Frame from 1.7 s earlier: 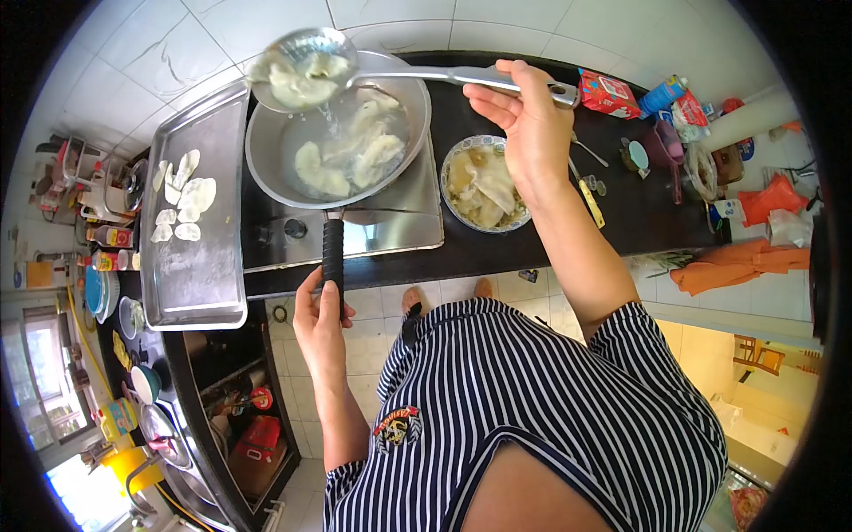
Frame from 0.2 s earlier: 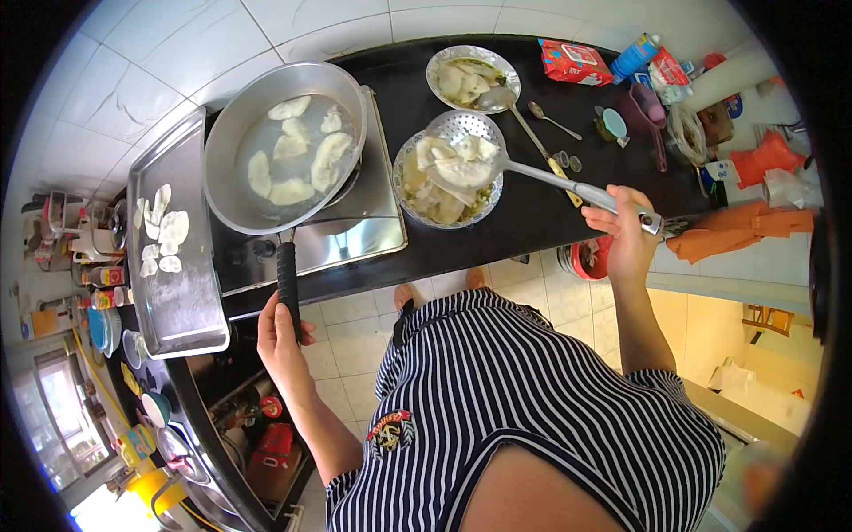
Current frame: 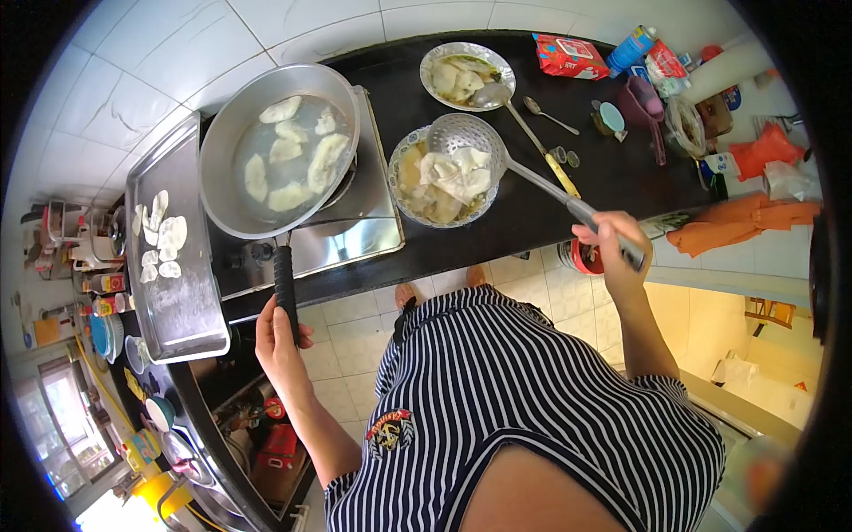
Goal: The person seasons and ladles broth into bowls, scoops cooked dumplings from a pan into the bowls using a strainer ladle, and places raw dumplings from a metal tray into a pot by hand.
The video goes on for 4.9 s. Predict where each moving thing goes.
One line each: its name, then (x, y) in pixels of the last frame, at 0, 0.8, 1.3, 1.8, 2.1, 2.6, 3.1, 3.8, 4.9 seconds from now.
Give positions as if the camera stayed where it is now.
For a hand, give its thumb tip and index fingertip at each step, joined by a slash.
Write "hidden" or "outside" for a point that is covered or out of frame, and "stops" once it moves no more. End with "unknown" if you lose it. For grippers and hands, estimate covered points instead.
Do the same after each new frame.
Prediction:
metal strainer ladle: (514, 166) (297, 104) (319, 143) (272, 171) (261, 150) (280, 145) (244, 67) (287, 96) (527, 66)
steel pan with black handle: (280, 152) (260, 163) (251, 170) (249, 169) (250, 168) (257, 164) (263, 162) (264, 165) (277, 152)
scoop of cooked dumplings: (455, 173) (442, 184) stops
scoop of cooked dumplings: hidden hidden hidden (243, 175) (233, 153) (250, 153) (192, 96) (235, 114) (466, 73)
right hand: (601, 225)/(595, 216) (371, 147)/(351, 135) (359, 62)/(366, 70) (324, 109)/(327, 115) (318, 94)/(322, 99) (358, 80)/(354, 87) outside (434, 33)/(421, 37) (577, 83)/(572, 81)

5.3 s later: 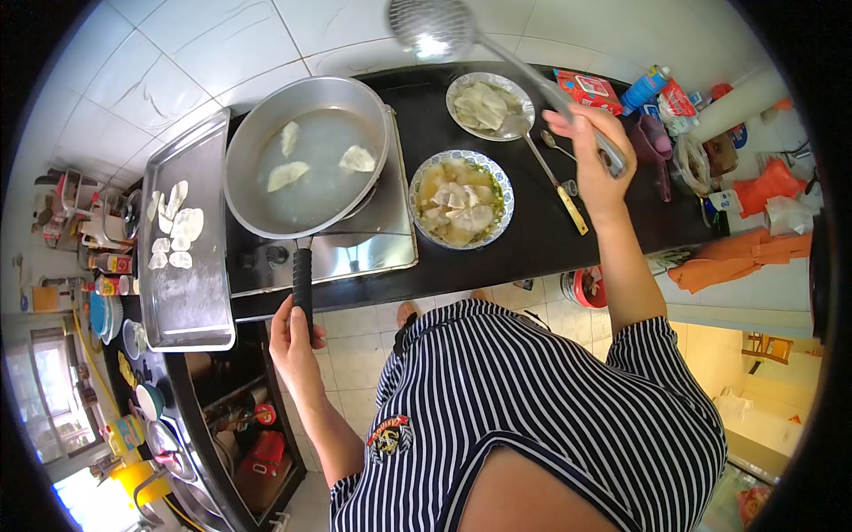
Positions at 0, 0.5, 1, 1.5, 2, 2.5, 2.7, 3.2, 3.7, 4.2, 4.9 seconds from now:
metal strainer ladle: (493, 48) (347, 105) (316, 163) (360, 134) (353, 177) (346, 146) (353, 142) (366, 148) (402, 141) (554, 99) (570, 93)
small scoop of cooked dumplings: hidden hidden (283, 163) (331, 147) (308, 202) (305, 157) (310, 150) (313, 156) (313, 152) (492, 84) (485, 107)
left hand: (295, 309)/(297, 298) (296, 308)/(294, 297) (296, 308)/(295, 296) (296, 309)/(295, 297) (296, 308)/(297, 297) (295, 307)/(296, 296) (280, 308)/(295, 296) (266, 324)/(288, 304) (276, 322)/(287, 304) (277, 323)/(286, 307) (289, 337)/(286, 324)
right hand: (572, 120)/(566, 109) (370, 137)/(370, 127) (378, 126)/(379, 130) (424, 119)/(417, 119) (439, 126)/(432, 133) (443, 110)/(435, 116) (445, 103)/(438, 109) (459, 107)/(452, 114) (508, 114)/(495, 116) (619, 107)/(610, 106) (605, 169)/(609, 157)

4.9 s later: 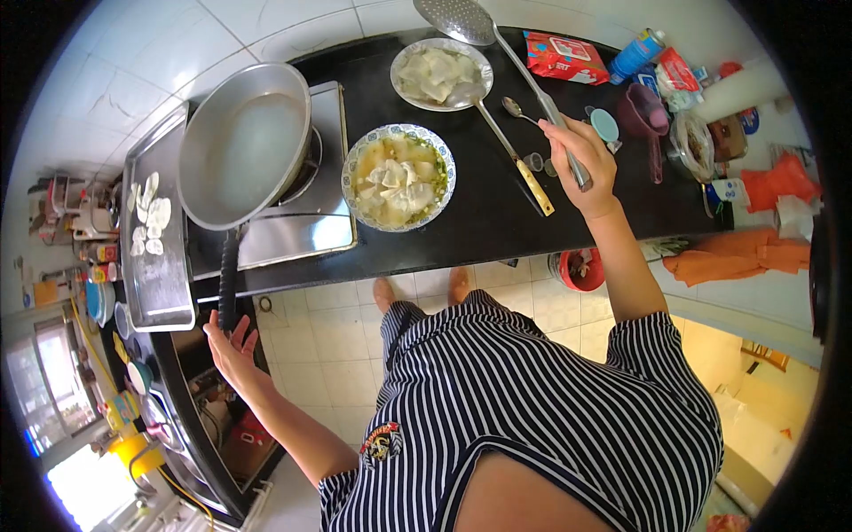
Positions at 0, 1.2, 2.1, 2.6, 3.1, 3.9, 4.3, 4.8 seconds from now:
metal strainer ladle: (506, 48) (159, 437) (128, 410) (130, 381) stops
rectangular metal tray: (157, 223) (157, 223) (157, 223) (157, 223) (157, 223) (164, 239) (171, 237) (170, 237)
round dough wrapper: hidden hidden hidden (109, 289) (136, 242) (151, 247) stops
left hand: (205, 326)/(214, 311) (158, 441)/(162, 431) (143, 417)/(143, 419) (142, 392)/(145, 395) (127, 399)/(125, 397) (105, 302)/(107, 294) (111, 293)/(113, 287) (111, 294)/(113, 287)
right hand: (551, 138)/(551, 123) (161, 440)/(165, 437) (164, 384)/(165, 383) (152, 388)/(150, 383) (143, 240)/(148, 233) (154, 204)/(167, 190) (153, 209)/(162, 201) (149, 208)/(152, 203)

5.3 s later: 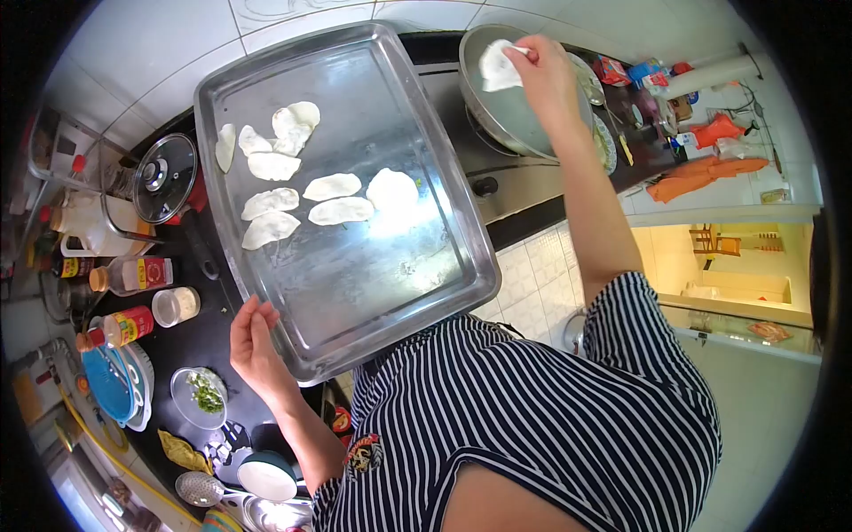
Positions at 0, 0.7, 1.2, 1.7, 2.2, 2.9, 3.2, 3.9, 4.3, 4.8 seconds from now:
raw dumplings: (499, 65) (513, 102) (518, 121) (518, 121) (518, 121) (518, 121) (518, 121) (518, 121) hidden hidden
pair of raw dumplings: (337, 199) (337, 199) (333, 201) (337, 205) (407, 110) (485, 110) (512, 112) (512, 112) hidden hidden
raw dumplings: (273, 166) (273, 166) (273, 166) (273, 166) (273, 166) (273, 166) (272, 165) (274, 181) (490, 61) (496, 90)
left hand: (253, 314)/(254, 299) (258, 311)/(259, 293) (260, 320)/(260, 303) (261, 317)/(262, 301) (274, 303)/(276, 286) (274, 322)/(273, 306) (268, 337)/(267, 320) (269, 322)/(270, 306) (289, 300)/(290, 283) (294, 307)/(296, 290)
right hand: (508, 48)/(522, 44) (489, 85)/(482, 79) (337, 209)/(345, 175) (348, 206)/(362, 197) (427, 100)/(427, 87) (417, 46)/(410, 40) (271, 164)/(275, 129) (283, 184)/(284, 171) (492, 59)/(490, 52) (530, 55)/(520, 44)

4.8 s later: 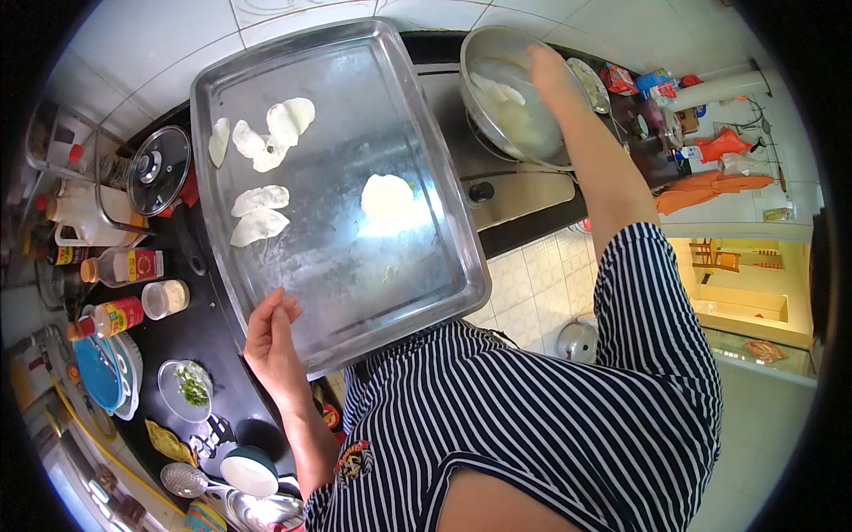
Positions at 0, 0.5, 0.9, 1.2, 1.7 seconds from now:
rectangular metal tray: (339, 199) (309, 214) (290, 219) (286, 221) (303, 213)
raw dumpling: (281, 122) (279, 124) (253, 130) (256, 120) (258, 145)
left hand: (276, 309)/(279, 292) (258, 326)/(259, 310) (241, 356)/(241, 340) (232, 352)/(232, 336) (239, 337)/(240, 321)
right hand: (535, 59)/(525, 46) (276, 125)/(284, 119) (240, 136)/(251, 123) (245, 131)/(242, 123) (266, 165)/(256, 160)

